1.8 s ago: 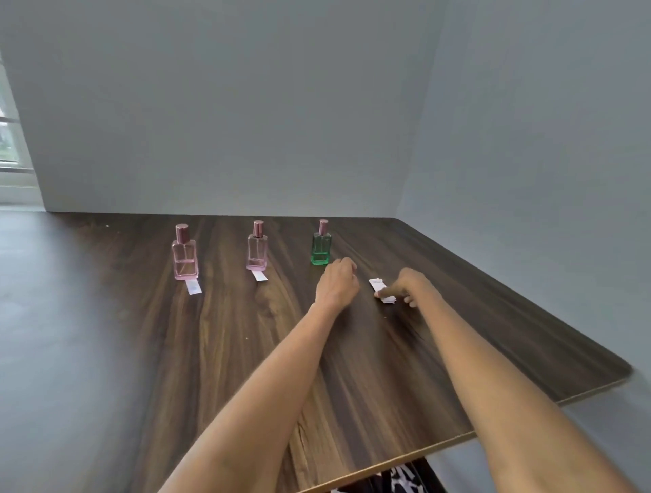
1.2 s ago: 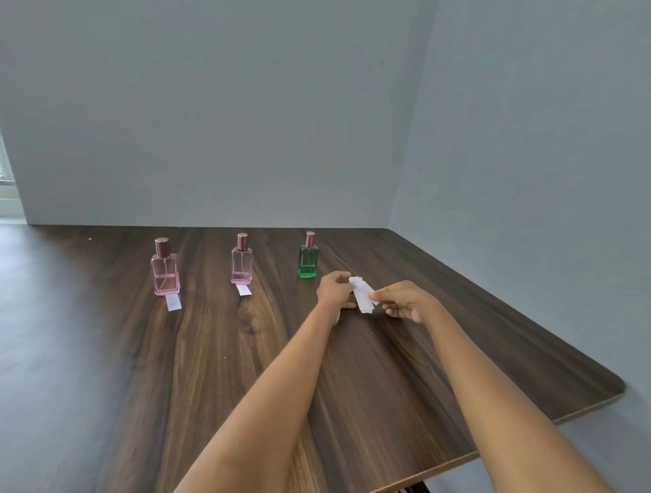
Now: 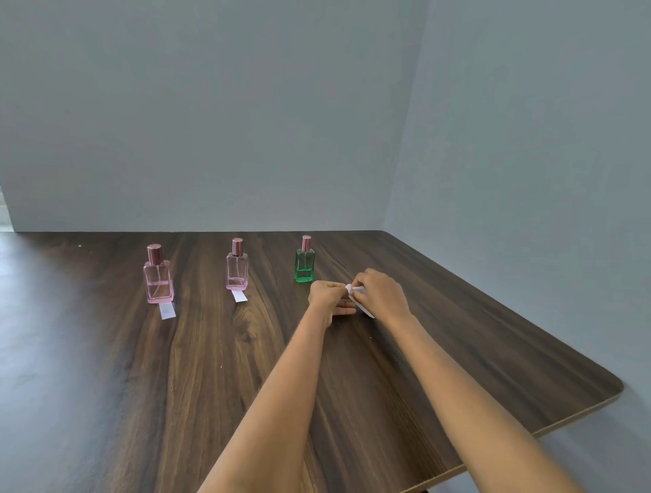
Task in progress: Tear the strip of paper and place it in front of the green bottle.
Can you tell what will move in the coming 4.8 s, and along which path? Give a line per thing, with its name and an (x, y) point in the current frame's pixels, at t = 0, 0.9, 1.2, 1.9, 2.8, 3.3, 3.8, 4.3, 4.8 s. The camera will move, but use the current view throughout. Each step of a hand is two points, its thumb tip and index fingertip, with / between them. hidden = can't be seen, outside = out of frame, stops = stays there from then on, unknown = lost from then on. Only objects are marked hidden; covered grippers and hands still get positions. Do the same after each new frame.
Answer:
stack of white paper strips: (359, 301) (372, 300) (379, 297) hidden hidden hidden (376, 312) stops
single white paper strip: hidden hidden (395, 289) (354, 266) (281, 271) (287, 267) hidden hidden hidden
green perfume bottle: (304, 265) (304, 265) (304, 265) (304, 265) (304, 265) (304, 273) (294, 283) (292, 288) (293, 292)
pink metallic bottle cap: (306, 243) (306, 243) (306, 243) (306, 243) (306, 243) (306, 246) (296, 252) (327, 269) (330, 296)
left hand: (349, 293)/(349, 291) (360, 288)/(362, 290) (366, 286)/(364, 289) (350, 266)/(348, 278) (279, 267)/(272, 264) (301, 270)/(288, 260) (294, 277)/(289, 274) (293, 282)/(287, 279) (293, 288)/(287, 282)
right hand: (354, 285)/(354, 285) (375, 283)/(369, 288) (393, 283)/(391, 285) (351, 273)/(356, 258) (300, 242)/(312, 233) (296, 248)/(304, 248) (294, 255)/(292, 250) (325, 277)/(322, 268) (328, 300)/(332, 296)

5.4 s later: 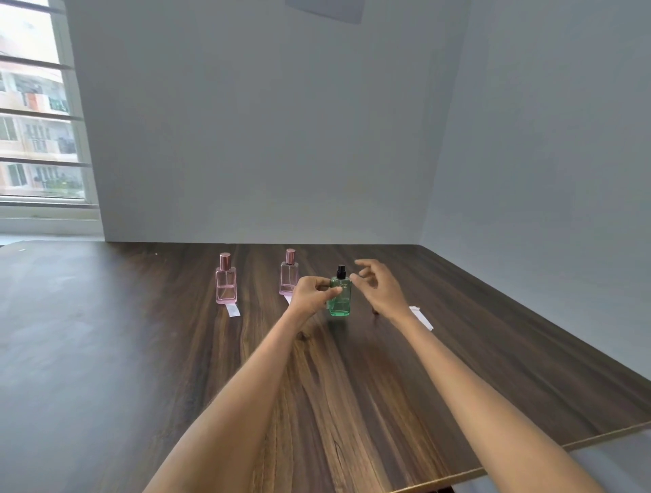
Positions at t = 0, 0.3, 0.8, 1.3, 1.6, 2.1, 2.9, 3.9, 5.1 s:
green perfume bottle: (340, 297) (331, 293) (331, 277) (315, 279) (315, 277) (318, 278) (318, 281) (318, 276) (338, 290)
left hand: (340, 290)/(334, 287) (332, 285)/(327, 277) (295, 262)/(282, 253) (291, 261)/(290, 262) (289, 264)/(293, 264) (296, 262)/(296, 264) (299, 263)/(300, 266) (298, 266)/(297, 268) (303, 262)/(302, 266)
right hand: (352, 275)/(355, 266) (328, 273)/(328, 267) (326, 255)/(332, 244) (303, 286)/(304, 256) (303, 283)/(305, 257) (310, 286)/(309, 261) (316, 286)/(310, 260) (306, 283)/(316, 264) (326, 267)/(313, 261)

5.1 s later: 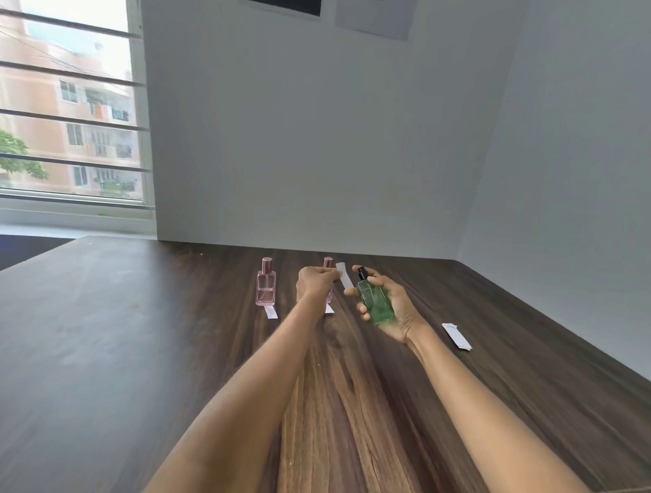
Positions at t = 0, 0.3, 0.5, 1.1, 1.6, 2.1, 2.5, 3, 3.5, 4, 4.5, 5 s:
single white paper strip: (345, 276) (346, 279) (345, 277) (341, 278) (343, 278) (343, 280) (344, 282) (345, 283) (347, 282) (365, 292) (382, 299) (379, 309)
green perfume bottle: (375, 301) (369, 302) (366, 295) (360, 287) (365, 285) (364, 298) (366, 303) (365, 298) (367, 297) (392, 280) (386, 267) (378, 282)
left hand: (341, 271)/(340, 274) (342, 271)/(341, 275) (340, 271)/(339, 274) (337, 270)/(337, 273) (337, 270)/(335, 273) (338, 273)/(337, 275) (339, 277)/(339, 279) (340, 279)/(339, 281) (341, 280)/(341, 282) (361, 286)/(359, 288) (375, 294)/(375, 294) (367, 297)/(353, 284)
right hand: (365, 277)/(352, 270) (361, 281)/(356, 269) (358, 284)/(360, 264) (346, 300)/(356, 263) (350, 292)/(358, 273) (364, 279)/(349, 263) (354, 306)/(345, 277) (357, 301)/(348, 278) (356, 298)/(355, 275) (381, 272)/(385, 264) (384, 265)/(390, 252) (376, 280)/(380, 269)

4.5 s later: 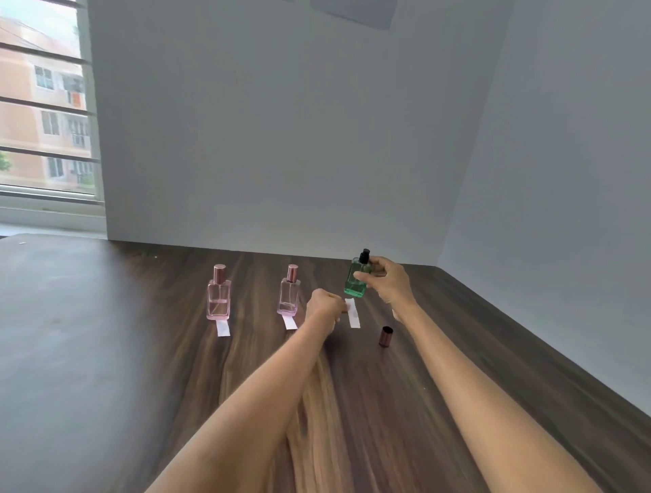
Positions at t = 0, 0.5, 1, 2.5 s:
green perfume bottle: (357, 278) (349, 293) (350, 299) (351, 298)
pink metallic bottle cap: (386, 336) (386, 336) (386, 336) (363, 266)
left hand: (345, 307)/(344, 307) (337, 310)/(323, 295) (341, 311)/(325, 296) (340, 294)/(334, 286)
right hand: (355, 275)/(362, 260) (347, 291)/(352, 278) (348, 296)/(354, 282) (357, 267)/(366, 263)

